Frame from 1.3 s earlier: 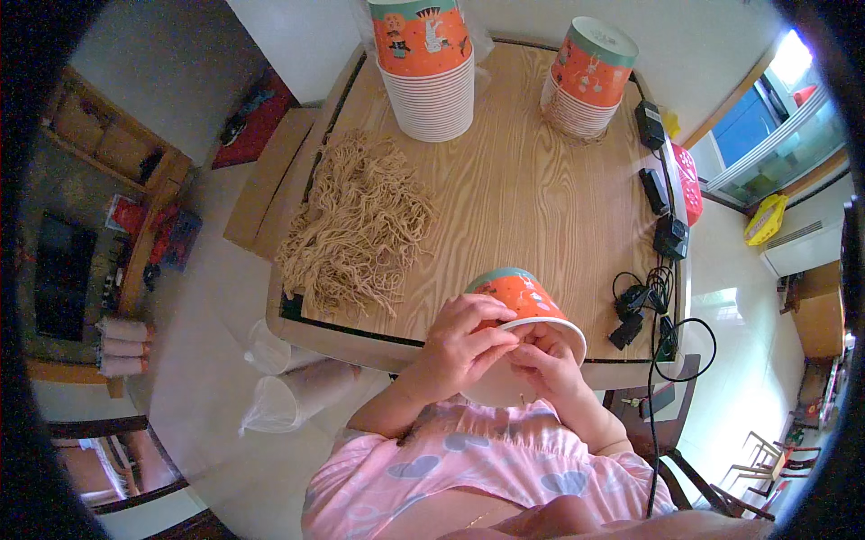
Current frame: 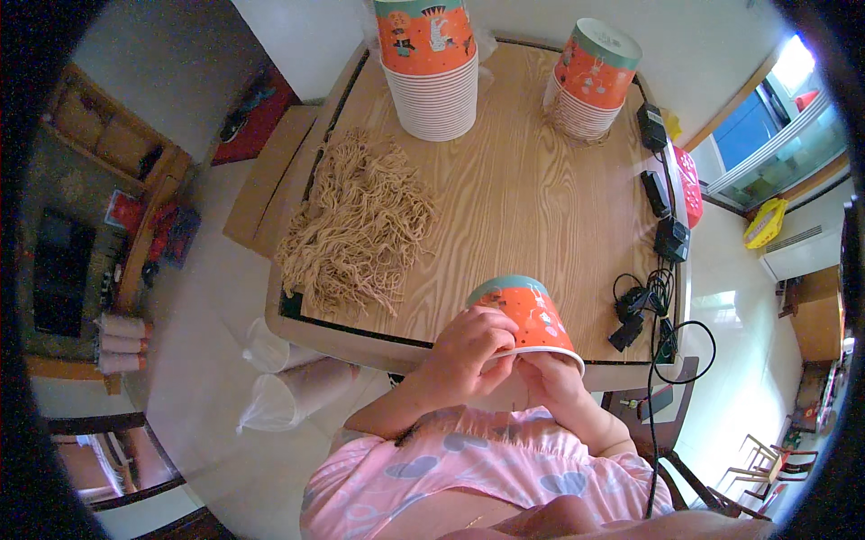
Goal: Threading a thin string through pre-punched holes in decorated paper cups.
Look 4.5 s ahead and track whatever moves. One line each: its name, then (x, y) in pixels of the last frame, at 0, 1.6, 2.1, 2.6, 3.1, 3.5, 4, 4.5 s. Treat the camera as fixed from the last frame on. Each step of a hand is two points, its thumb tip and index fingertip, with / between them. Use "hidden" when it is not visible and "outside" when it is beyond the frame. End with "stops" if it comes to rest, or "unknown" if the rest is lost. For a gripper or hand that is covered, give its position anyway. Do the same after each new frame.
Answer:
thin tan string: hidden hidden (518, 395) (521, 393) hidden hidden hidden (515, 326)
left hand: (511, 356)/(510, 344) (513, 361)/(513, 338) (511, 351)/(506, 334) (505, 343)/(501, 331) (511, 345)/(508, 328) (511, 343)/(522, 320) (512, 341)/(515, 331) (498, 317)/(495, 316)

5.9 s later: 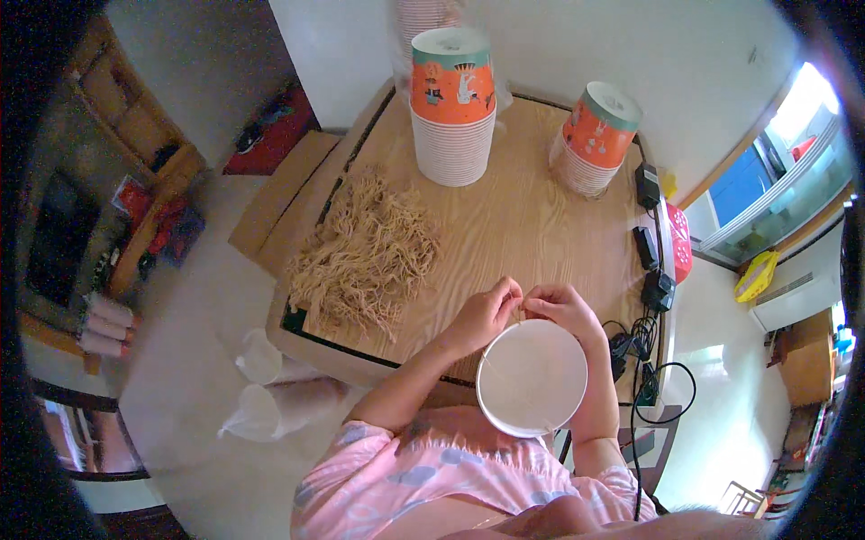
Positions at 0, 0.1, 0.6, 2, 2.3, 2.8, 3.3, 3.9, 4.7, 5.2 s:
orange and teal paper cup: (531, 375) (530, 375) (518, 367) (510, 387) (510, 385) (512, 386) (513, 384) (513, 384) (513, 384) (514, 377)
thin tan string: (492, 354) (489, 354) (475, 345) (469, 352) (469, 352) (468, 356) (466, 358) (467, 356) (466, 356) (474, 371)
left hand: (518, 301)/(516, 295) (520, 299)/(518, 293) (518, 299)/(516, 301) (521, 320)/(519, 321) (520, 319)/(517, 322) (520, 321)/(520, 321) (519, 317)/(515, 319) (520, 319)/(517, 320) (523, 311)/(513, 319) (510, 308)/(510, 318)
right hand: (526, 304)/(524, 312) (524, 304)/(521, 310) (524, 289)/(527, 293) (518, 297)/(528, 309) (521, 303)/(526, 312) (525, 295)/(528, 309) (525, 313)/(523, 305) (524, 306)/(529, 308) (525, 303)/(526, 309) (511, 311)/(514, 321)

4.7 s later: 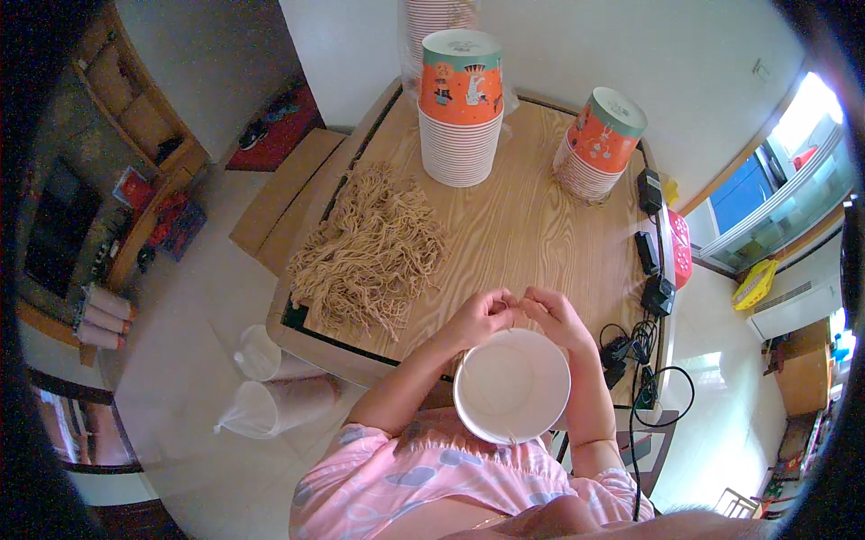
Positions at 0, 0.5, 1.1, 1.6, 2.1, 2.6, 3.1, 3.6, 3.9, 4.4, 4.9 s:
thin tan string: (465, 356) (473, 372) (483, 380) (487, 387) (474, 352) (496, 382) (492, 384) (493, 383) (493, 382) (494, 377) (494, 374)
left hand: (523, 313)/(512, 321) (509, 309)/(509, 319) (511, 323)/(515, 320) (518, 327)/(516, 324) (514, 322)/(515, 320) (515, 333)/(515, 334) (510, 327)/(513, 332) (508, 322)/(512, 324) (508, 326)/(513, 324) (507, 327)/(505, 321) (501, 316)/(502, 315)
right hand: (524, 305)/(526, 310) (511, 312)/(512, 322) (513, 309)/(513, 315) (523, 309)/(523, 313) (526, 319)/(530, 316) (528, 331)/(535, 333) (522, 331)/(531, 334) (523, 353)/(520, 325) (527, 350)/(521, 324) (522, 325)/(519, 316) (517, 321)/(522, 319)

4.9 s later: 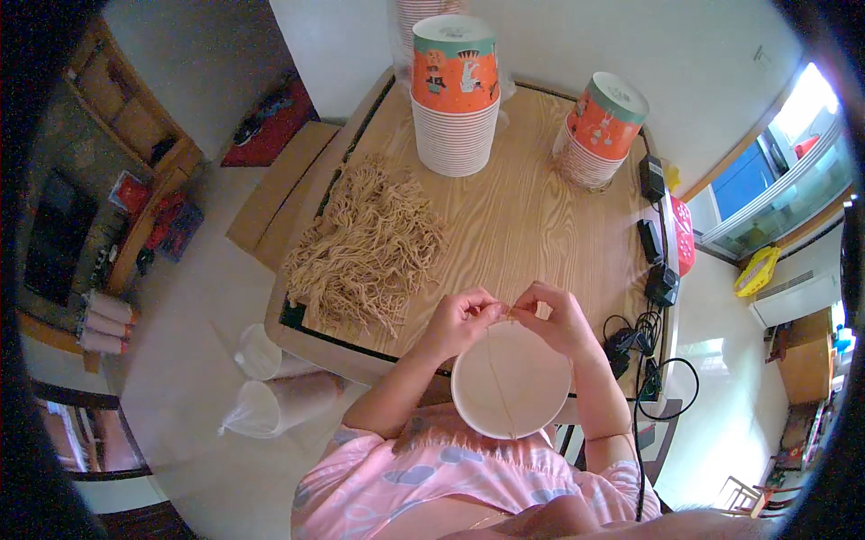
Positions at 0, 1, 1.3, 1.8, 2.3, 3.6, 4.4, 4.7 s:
orange and teal paper cup: (511, 379) (510, 378) (510, 378) (511, 378) (510, 378) (511, 398) stops
thin tan string: (493, 370) (494, 370) (492, 370) (491, 370) (492, 368) (500, 381) (510, 385) (507, 388)
right hand: (517, 315)/(521, 313) (517, 317)/(519, 312) (517, 317)/(517, 311) (514, 315)/(516, 310) (508, 314)/(510, 294) (518, 339)/(520, 330) (516, 326)/(515, 320) (517, 330)/(519, 326)

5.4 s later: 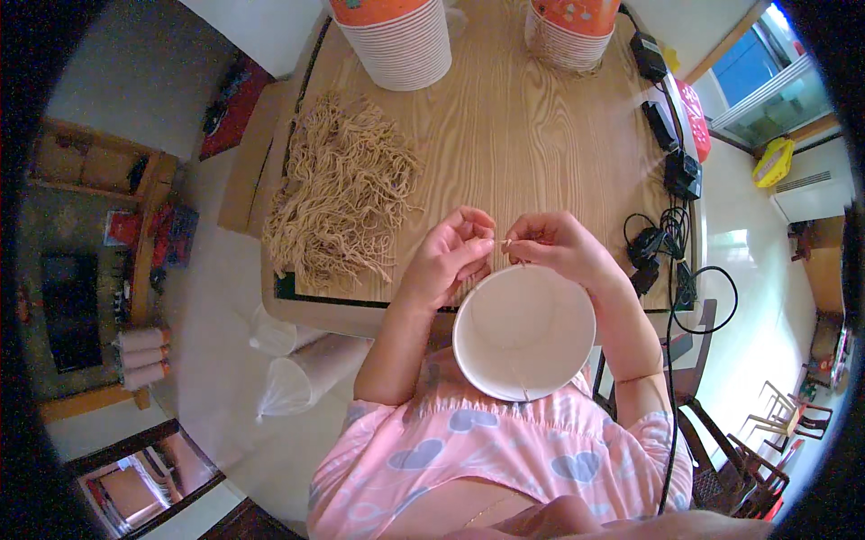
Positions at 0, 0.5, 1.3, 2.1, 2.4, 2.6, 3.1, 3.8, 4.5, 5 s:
thin tan string: (503, 243) (507, 354) (487, 263) (486, 329) (483, 322) (483, 322) (487, 324) (511, 245) stops
left hand: (486, 246)/(487, 226) (499, 242)/(495, 241) (500, 242)/(496, 240) (497, 238)/(494, 239) (499, 237)/(499, 235) (500, 242)/(497, 240) (505, 251)/(501, 248) (505, 251)/(503, 241) (502, 250)/(503, 243) (500, 240)/(501, 240)
right hand: (510, 253)/(509, 253) (509, 254)/(510, 250) (511, 251)/(513, 254) (511, 251)/(513, 252) (515, 249)/(518, 250) (515, 247)/(518, 248) (518, 245)/(521, 244) stops

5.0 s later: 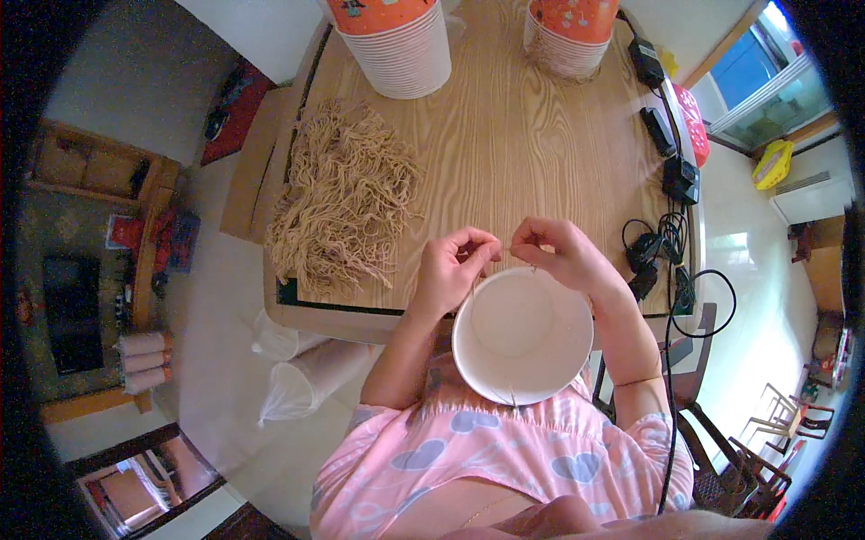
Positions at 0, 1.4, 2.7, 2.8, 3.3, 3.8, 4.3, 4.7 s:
thin tan string: (506, 250) (519, 314) (529, 329) stops
left hand: (494, 247)/(495, 246) (509, 317)/(503, 308) (514, 335)/(511, 320) (515, 335)/(510, 321) (516, 321)/(508, 316) (527, 312)/(518, 305) (517, 312)/(513, 306) (518, 311)/(509, 305)
right hand: (518, 253)/(521, 253) (522, 324)/(528, 310) (539, 338)/(543, 325) (539, 339)/(543, 325) (549, 324)/(548, 318) (532, 325)/(533, 316) (538, 337)/(545, 329) (539, 345)/(546, 334)

